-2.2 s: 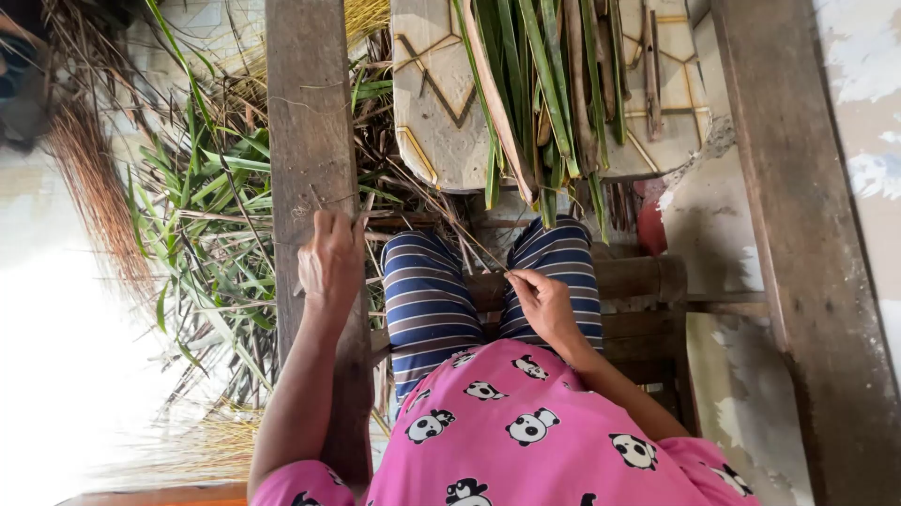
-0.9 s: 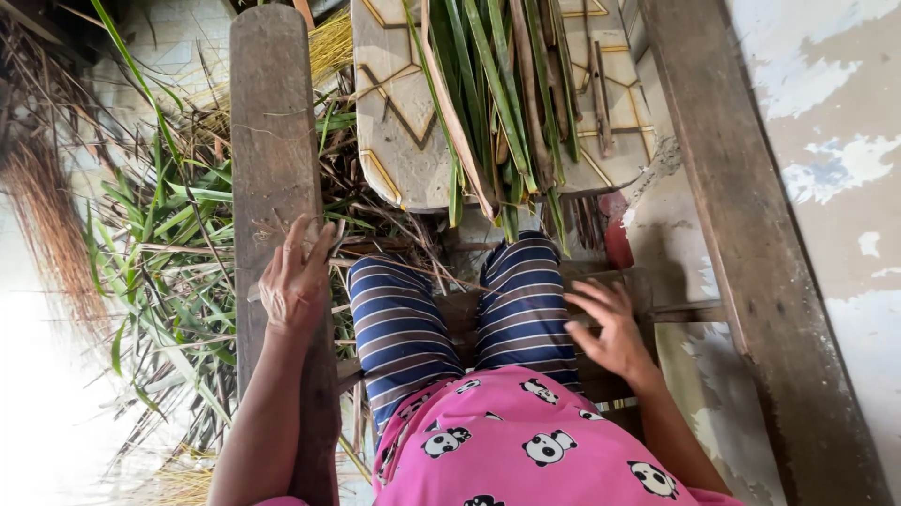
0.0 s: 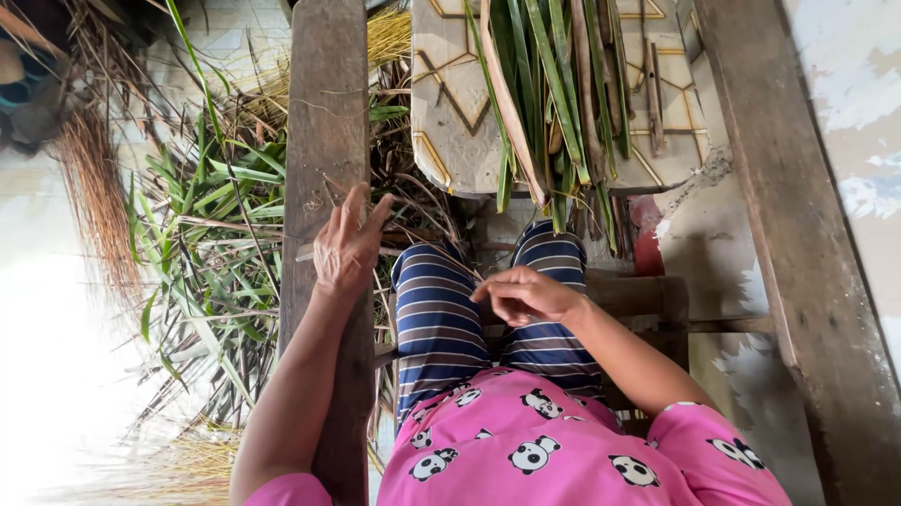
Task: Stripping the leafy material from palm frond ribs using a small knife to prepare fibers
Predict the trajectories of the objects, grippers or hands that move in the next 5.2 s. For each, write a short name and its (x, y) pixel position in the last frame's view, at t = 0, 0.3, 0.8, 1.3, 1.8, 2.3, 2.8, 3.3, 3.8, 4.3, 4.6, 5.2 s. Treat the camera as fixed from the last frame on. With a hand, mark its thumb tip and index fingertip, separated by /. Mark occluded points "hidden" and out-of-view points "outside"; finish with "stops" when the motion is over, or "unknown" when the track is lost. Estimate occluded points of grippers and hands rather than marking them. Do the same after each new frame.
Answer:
small knife with dark handle: (324, 247) (235, 331) (117, 442) outside outside outside (273, 274) (310, 195) (315, 186) (311, 183) (312, 183) (317, 176)
thin brown palm rib: (415, 214) (407, 231) (269, 444) (285, 409) (280, 428) (277, 428) hidden hidden hidden hidden hidden hidden
left hand: (379, 217)/(389, 199) (309, 192)/(314, 175) (71, 422)/(93, 412) outside outside (205, 460)/(216, 467) (247, 223)/(260, 217) (287, 156)/(302, 157) (294, 150)/(316, 147) (314, 158)/(323, 150) (314, 156)/(319, 164) (322, 151)/(327, 153)
right hand: (490, 287)/(478, 296) (586, 318)/(574, 330) (648, 334)/(638, 340) (363, 493)/(315, 474) (302, 437)/(255, 407) (276, 234)/(266, 192) (296, 128)/(309, 88) (317, 90)/(352, 60) (357, 86)/(365, 95) (369, 87)/(371, 96) (594, 101)/(593, 91) (609, 79)/(607, 88)

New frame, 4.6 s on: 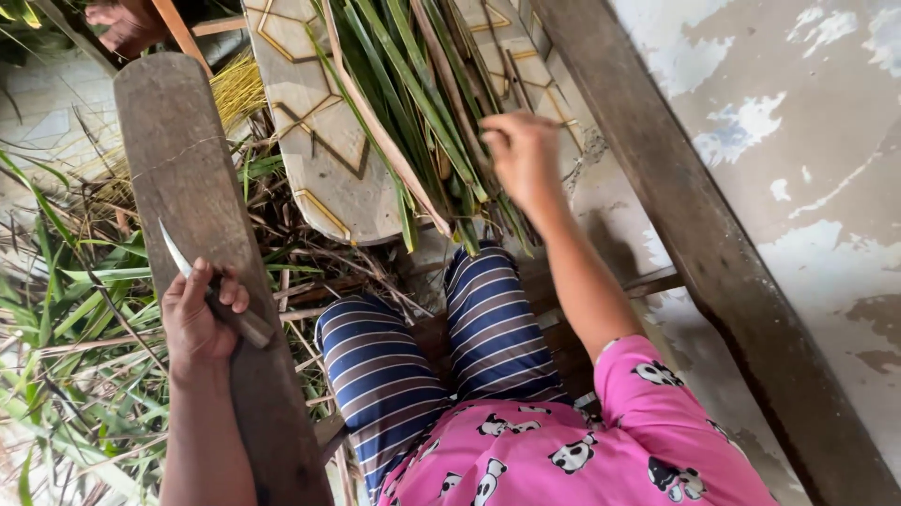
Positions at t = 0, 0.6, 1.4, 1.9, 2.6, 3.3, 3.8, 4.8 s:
small knife with dark handle: (211, 292) (215, 283) (209, 279) (209, 277) (219, 272) stops
dry brown palm leaflet: hidden (489, 34) (488, 34) (520, 36) (495, 54) stops
green palm leaflet with thin rib: hidden hidden hidden hidden (471, 45) (493, 40) (508, 47) (546, 58)
left hand: (206, 262)/(214, 269) (212, 255)/(220, 255) (203, 247)/(215, 246) (203, 245)/(213, 247) (213, 242)/(225, 241) (218, 243)/(230, 242) (218, 242)/(230, 242) (175, 242)/(225, 237)
right hand: (484, 135)/(480, 127) (490, 105)/(491, 113) (529, 99)/(518, 92) (553, 125)/(547, 115) (524, 113)/(529, 112) (526, 99)/(525, 101) (564, 140)/(569, 123) (631, 160)/(620, 145)

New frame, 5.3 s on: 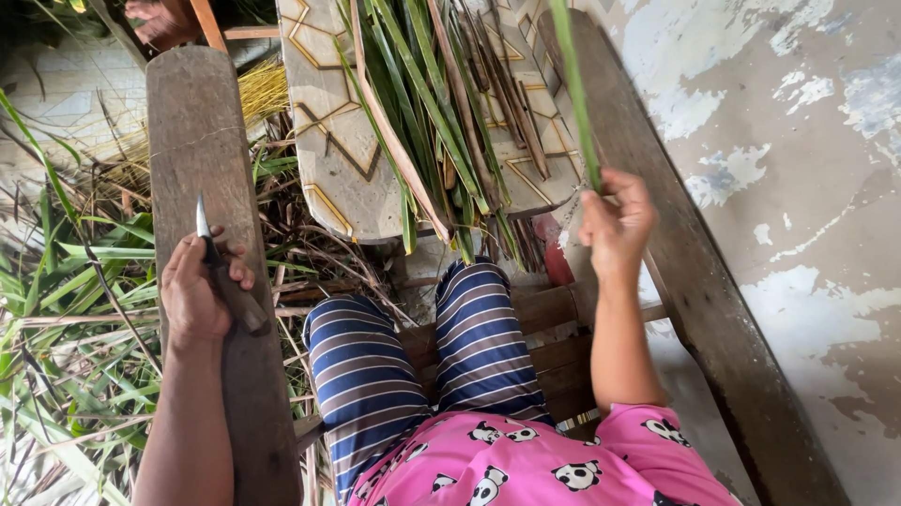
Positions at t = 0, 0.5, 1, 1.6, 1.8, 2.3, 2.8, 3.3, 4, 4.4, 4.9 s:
small knife with dark handle: (222, 274) (298, 321) (300, 323) (294, 327) (296, 333) (267, 323) (247, 317) (215, 317) (207, 315) stops
green palm leaflet with thin rib: (576, 87) (284, 162) (264, 181) (252, 184) (217, 204) (202, 243) (219, 268) (246, 283) (364, 294) (402, 293) (400, 292)
left hand: (205, 239)/(221, 235) (295, 289)/(309, 275) (299, 289)/(307, 267) (295, 292)/(306, 267) (295, 290)/(304, 266) (259, 285)/(266, 267) (231, 284)/(242, 269) (200, 284)/(215, 280) (192, 282)/(197, 283) (193, 282)/(201, 279) (187, 284)/(186, 260)
right hand: (584, 195)/(594, 183) (358, 248)/(350, 254) (328, 248)/(329, 259) (329, 257)/(334, 257) (319, 281)/(324, 283) (342, 314)/(348, 314) (422, 329)/(424, 331) (489, 342)/(490, 340) (656, 331)/(656, 326) (706, 325)/(701, 321) (695, 332)/(688, 327)

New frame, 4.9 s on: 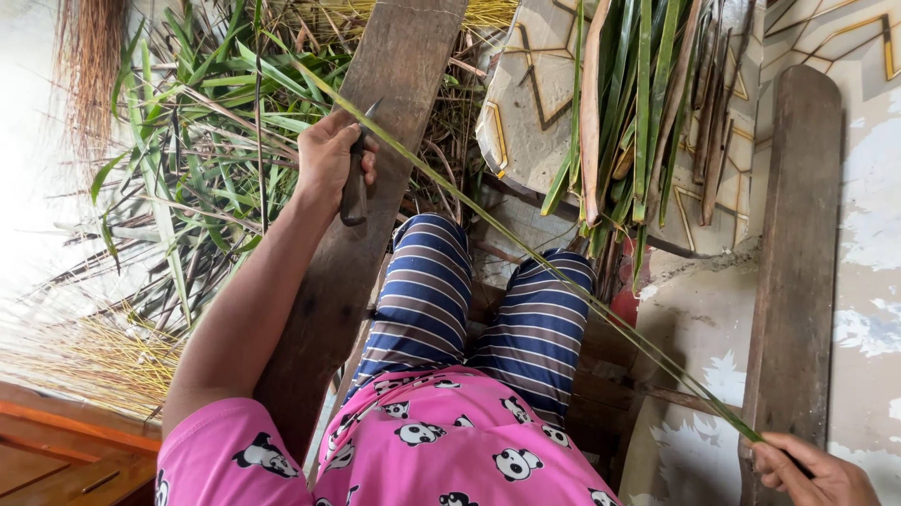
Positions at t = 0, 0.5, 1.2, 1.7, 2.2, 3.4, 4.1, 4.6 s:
small knife with dark handle: (358, 162) (313, 140) (433, 217) (423, 202) (430, 191) (438, 212) (383, 141) (371, 141)
green palm leaflet with thin rib: (518, 243) (534, 253) (457, 122) (432, 79) (441, 67) (759, 279) (486, 125) (466, 180)
left hand: (357, 128)/(364, 108) (287, 100)/(272, 85) (461, 177)/(461, 178) (453, 167)/(450, 162) (458, 174)/(445, 134) (469, 196)/(480, 170) (372, 94)/(383, 93) (375, 98)/(384, 83)
right hand: (763, 450)/(756, 441) (653, 384)/(637, 370) (474, 207)/(477, 195) (458, 182)/(450, 172) (460, 179)/(459, 173) (716, 258)/(701, 264) (540, 222)/(533, 218) (548, 283)/(543, 288)

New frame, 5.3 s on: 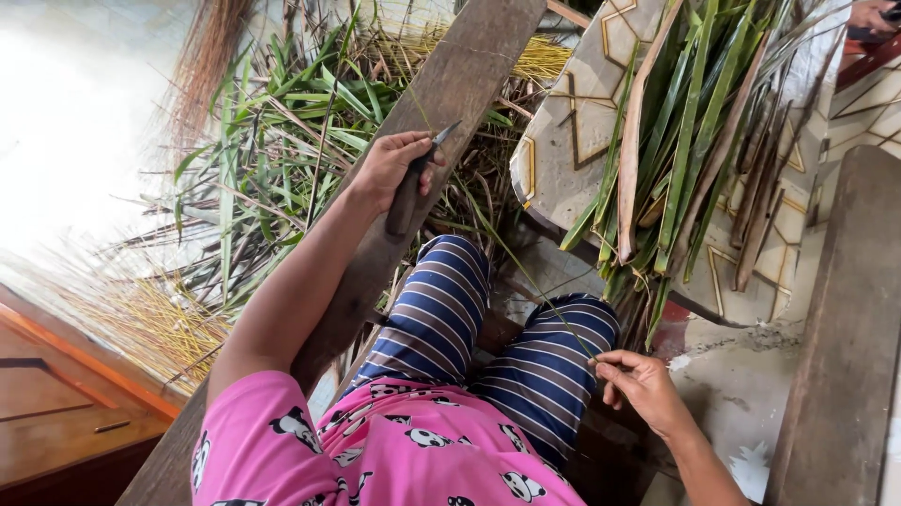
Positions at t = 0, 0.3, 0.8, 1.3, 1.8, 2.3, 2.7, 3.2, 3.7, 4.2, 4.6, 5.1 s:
small knife with dark handle: (415, 176) (418, 181) (409, 184) (406, 182) (403, 181) (403, 180) (404, 181) (403, 177) (379, 167) (323, 135) (416, 188) (413, 193)
green palm leaflet with thin rib: (500, 242) (509, 256) (488, 239) (493, 236) (484, 240) (485, 243) (495, 246) (491, 242) (483, 258) (483, 287) (497, 238) (493, 247)
left hand: (430, 142)/(436, 144) (437, 149)/(440, 150) (433, 151)/(433, 152) (429, 152)/(436, 144) (427, 151)/(432, 146) (425, 149)/(430, 144) (427, 150)/(432, 141) (426, 147)/(430, 138) (399, 133)/(406, 125) (323, 97)/(327, 93) (438, 161)/(448, 153) (439, 161)/(450, 152)
right hand: (599, 367)/(589, 362) (598, 383)/(586, 383) (580, 385)/(570, 382) (589, 376)/(581, 366) (577, 388)/(568, 376) (571, 393)/(560, 387) (589, 377)/(584, 365) (581, 383)/(572, 375) (576, 392)/(563, 385) (580, 396)/(571, 391) (585, 385)/(575, 377) (574, 400)/(560, 385)

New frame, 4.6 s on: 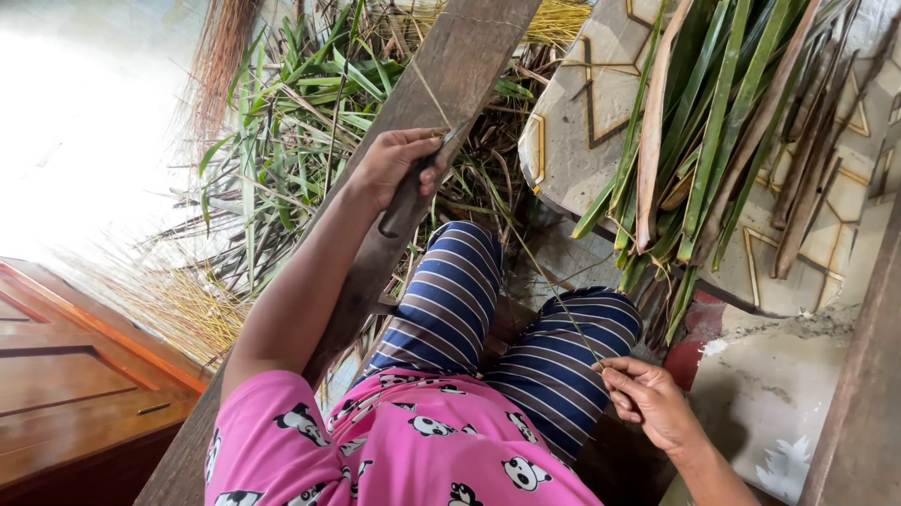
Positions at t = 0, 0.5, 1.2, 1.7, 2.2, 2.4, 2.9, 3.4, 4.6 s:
small knife with dark handle: (418, 176) (415, 181) (473, 199) (477, 195) (472, 194) (471, 197) (465, 195) (463, 195) (476, 225)
green palm leaflet with thin rib: (507, 225) (502, 235) (520, 204) (524, 218) (521, 186) (516, 186) (517, 202) (543, 267) (529, 206)
left hand: (440, 145)/(451, 136) (441, 146)/(453, 136) (498, 169)/(507, 160) (496, 161)/(507, 147) (491, 162)/(504, 147) (491, 162)/(504, 146) (487, 159)/(498, 145) (483, 157)/(493, 144) (505, 195)/(521, 184)
right hand: (604, 377)/(593, 368) (590, 393)/(576, 377) (525, 188)/(523, 188) (514, 168)/(516, 167) (516, 155)/(515, 155) (511, 158)/(511, 160) (508, 183)/(509, 181) (544, 259)/(545, 256) (527, 197)/(527, 193)

